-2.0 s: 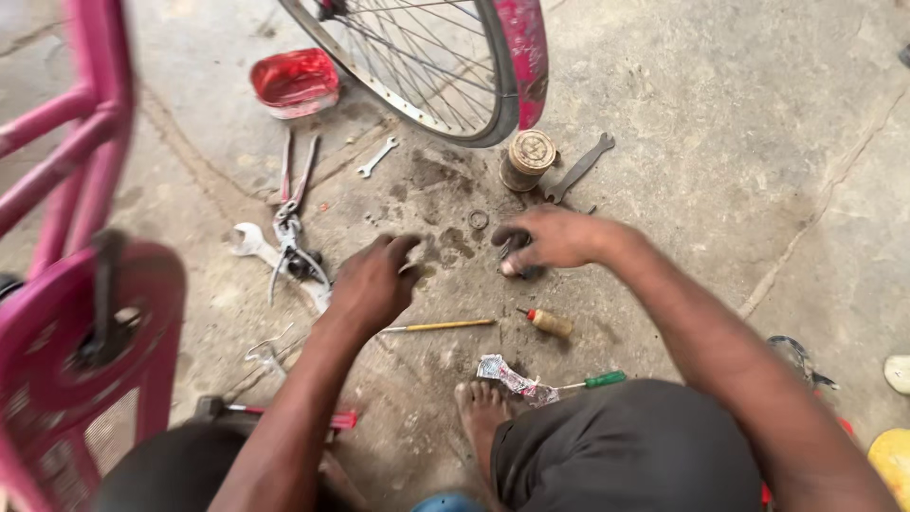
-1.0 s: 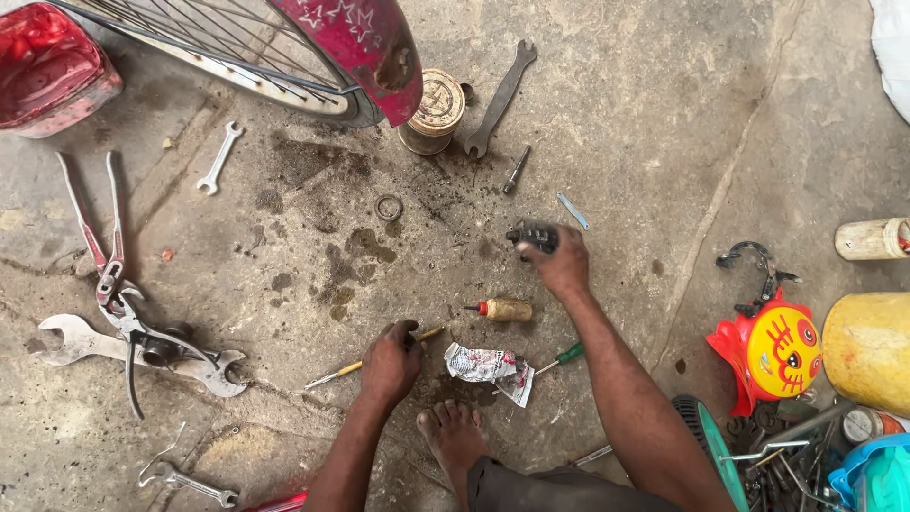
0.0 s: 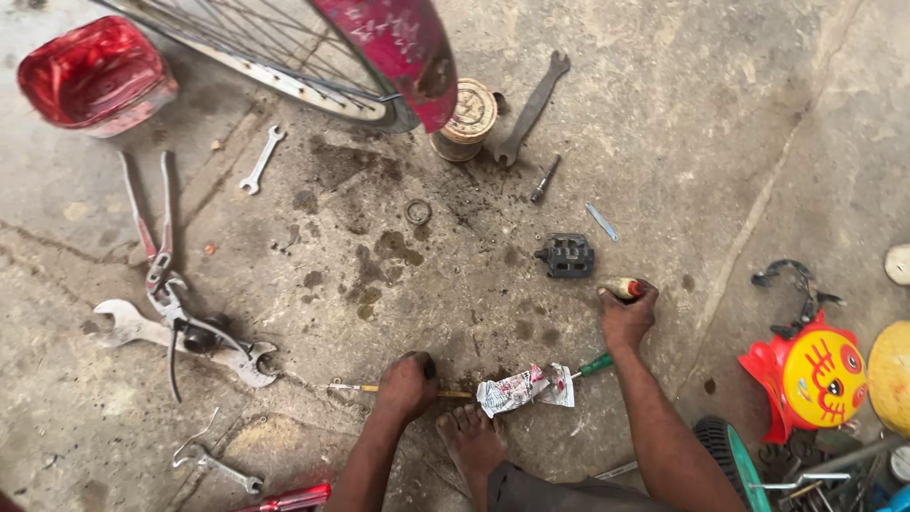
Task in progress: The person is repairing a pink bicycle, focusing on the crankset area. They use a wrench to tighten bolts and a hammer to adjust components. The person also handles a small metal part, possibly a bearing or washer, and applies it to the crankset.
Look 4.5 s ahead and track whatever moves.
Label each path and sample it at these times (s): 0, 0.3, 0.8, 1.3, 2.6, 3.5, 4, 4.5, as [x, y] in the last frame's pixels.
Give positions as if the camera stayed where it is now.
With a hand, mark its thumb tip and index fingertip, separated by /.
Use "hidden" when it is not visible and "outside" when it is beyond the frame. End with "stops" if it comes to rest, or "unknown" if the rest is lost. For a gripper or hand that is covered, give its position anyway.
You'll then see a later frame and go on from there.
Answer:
round tin can: [465, 118] [465, 118] [465, 118] [512, 86] [586, 148] stops
left hand: [432, 377]/[429, 373] [430, 376]/[429, 368] [430, 374]/[428, 367] [429, 393]/[428, 383] [426, 307]/[426, 292] [401, 336]/[407, 332] [390, 356]/[395, 348] [365, 417]/[366, 410]
right hand: [599, 285]/[637, 280] [594, 289]/[631, 277] [516, 219]/[535, 203] [485, 105]/[521, 72] [453, 295]/[440, 281] [517, 255]/[519, 256] [460, 287]/[451, 274] [389, 324]/[392, 315]

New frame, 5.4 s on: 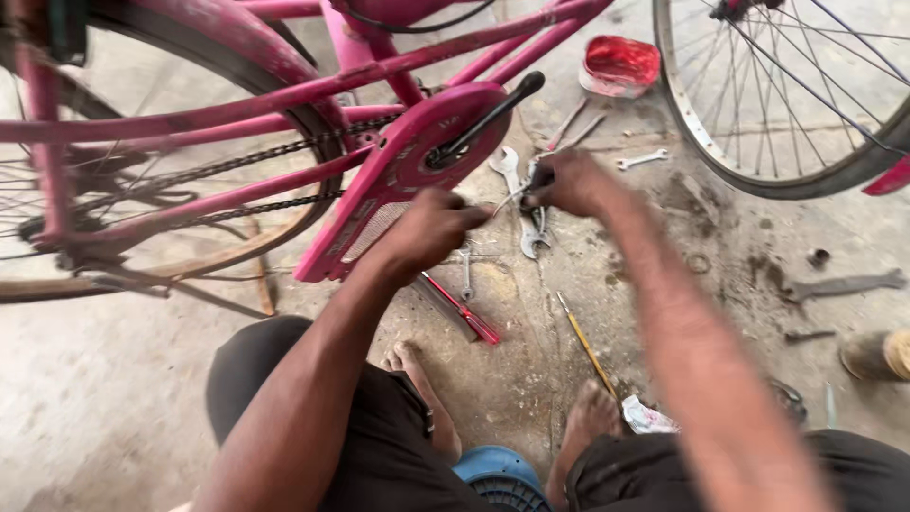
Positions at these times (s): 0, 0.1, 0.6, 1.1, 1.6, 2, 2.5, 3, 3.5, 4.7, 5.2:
grey metal pliers: [526, 189] [526, 189] [530, 206] [460, 221] hidden hidden hidden [428, 229] hidden hidden hidden
left hand: [496, 206]/[485, 229] [483, 204]/[457, 234] [504, 257]/[488, 267] [495, 248]/[485, 256] [516, 236]/[528, 228] [532, 226]/[533, 234] [530, 244]/[538, 241] [535, 244]/[541, 241] [537, 237]/[543, 233] [531, 206]/[538, 201] [512, 192]/[529, 195]
right hand: [534, 200]/[536, 188] [536, 213]/[539, 205] [540, 236]/[561, 227] [472, 253]/[462, 229] [565, 307]/[562, 302] [581, 303]/[579, 295] [567, 306]/[573, 301] [573, 306]/[562, 298] [567, 312]/[561, 310] [542, 254]/[544, 253] [537, 212]/[533, 205]

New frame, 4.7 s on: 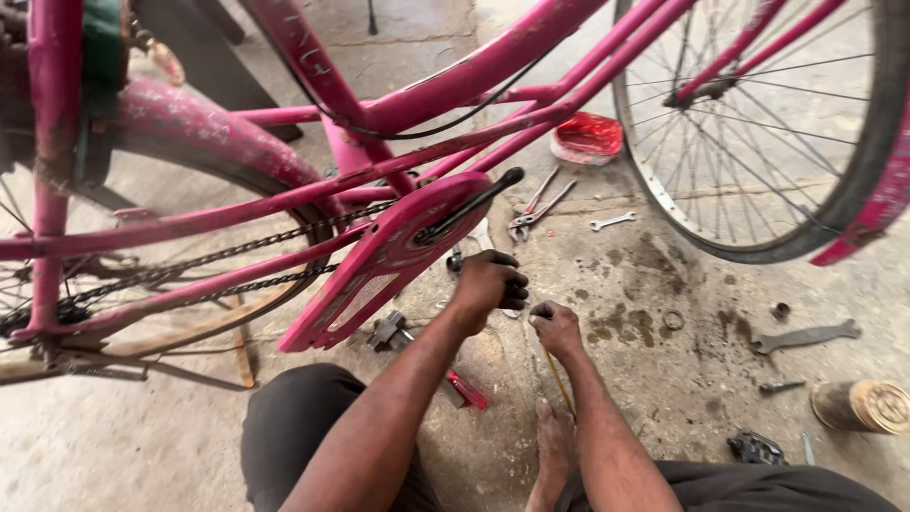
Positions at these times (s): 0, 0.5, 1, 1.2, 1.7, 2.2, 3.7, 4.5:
left hand: [513, 269]/[519, 264] [494, 257]/[510, 259] [494, 249]/[506, 246] [501, 240]/[509, 238] [517, 234]/[528, 242] [497, 228]/[503, 232] [481, 248]/[487, 252] [483, 359]/[485, 365]
right hand: [525, 311]/[527, 310] [519, 276]/[515, 269] [527, 275]/[519, 262] [521, 268]/[511, 256] [536, 248]/[537, 235] [513, 238]/[514, 228] [491, 259]/[490, 251] [514, 297]/[517, 292]

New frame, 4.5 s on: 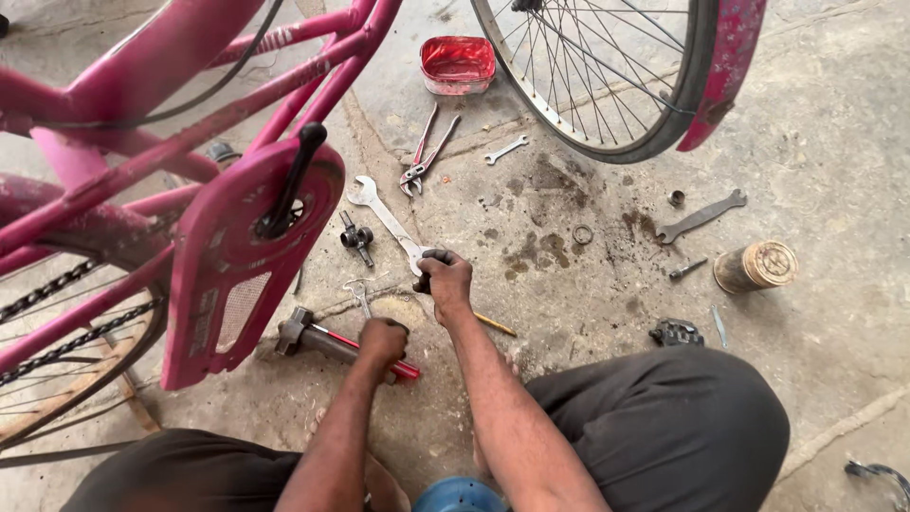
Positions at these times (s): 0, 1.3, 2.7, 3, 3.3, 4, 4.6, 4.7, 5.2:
pink chain guard: [245, 263] [250, 248] [138, 312] [122, 313] [101, 315] [103, 322] [93, 325] [85, 323] [85, 315]
left hand: [405, 327]/[409, 331] [218, 324]/[192, 318] [168, 264]/[181, 203] [166, 267]/[193, 205] [165, 259]/[173, 202] [182, 248]/[210, 189] [167, 260]/[203, 195] [160, 269]/[197, 200] [160, 274]/[195, 192]
right hand: [417, 256]/[419, 250] [358, 225]/[350, 225] [331, 225]/[311, 215] [346, 217]/[326, 208] [352, 211]/[346, 207] [330, 233]/[319, 225] [330, 248]/[313, 242] [327, 253]/[310, 246] [318, 247]/[303, 239]

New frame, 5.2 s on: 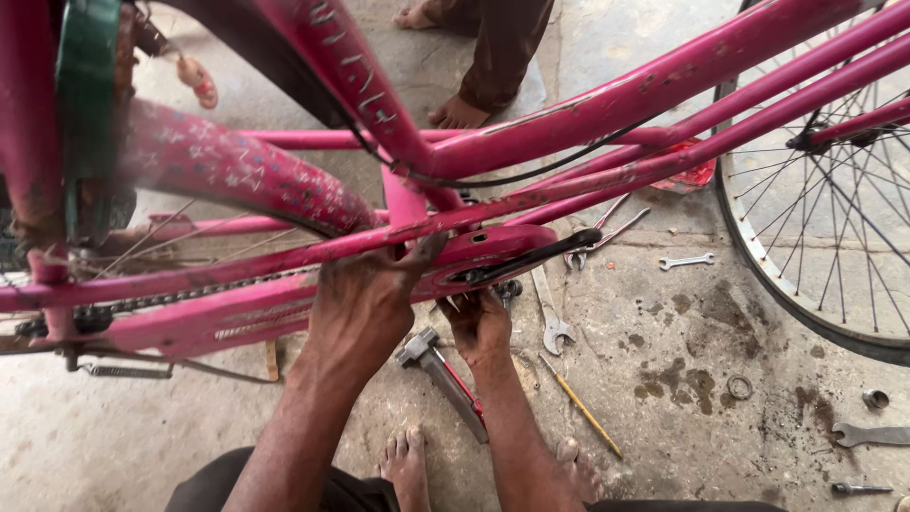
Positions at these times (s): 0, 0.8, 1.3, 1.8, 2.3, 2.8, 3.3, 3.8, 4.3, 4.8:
pink chain guard: [324, 294] [362, 294] [346, 295] [349, 296] [330, 302] [333, 287] [336, 286] [343, 291] [336, 294] [361, 315]
left hand: [384, 279]/[444, 223] [331, 291]/[347, 274] [332, 286]/[349, 264] [354, 288]/[392, 237] [342, 290]/[385, 240] [339, 279]/[380, 239] [352, 281]/[384, 234] [339, 283]/[378, 235] [399, 321]/[384, 309] [447, 324]/[438, 307]
right hand: [480, 281]/[469, 268] [484, 272]/[469, 254] [512, 261]/[497, 246] [481, 276]/[472, 259] [477, 290]/[472, 281] [468, 293]/[464, 288] [469, 300]/[468, 293] [547, 253]/[531, 236] [542, 252]/[532, 236] [548, 278]/[553, 262]

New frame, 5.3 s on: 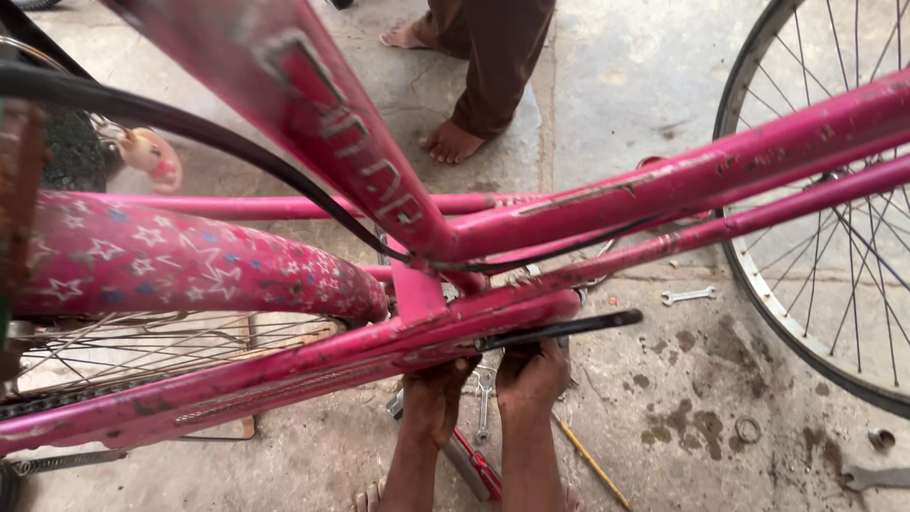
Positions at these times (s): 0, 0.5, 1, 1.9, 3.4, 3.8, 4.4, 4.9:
pink chain guard: [320, 373] [310, 366] [314, 346] [311, 335] [317, 357] [316, 401] [332, 390] [331, 404]
pink bicycle: [441, 259] [441, 259] [441, 259] [441, 259] [453, 246] [438, 318] [478, 323] [458, 332]
left hand: [465, 367]/[447, 339] [460, 349]/[440, 318] [440, 350]/[412, 315] [439, 338]/[436, 327] [455, 300]/[476, 278] [443, 364]/[471, 338] [481, 373]/[502, 344] [452, 395]/[478, 365]
right hand: [545, 322]/[548, 303] [522, 320]/[521, 316] [476, 327]/[467, 320] [599, 317]/[597, 311] [545, 284]/[537, 266] [547, 353]/[541, 342] [492, 432]/[486, 423] [446, 442]/[461, 414]

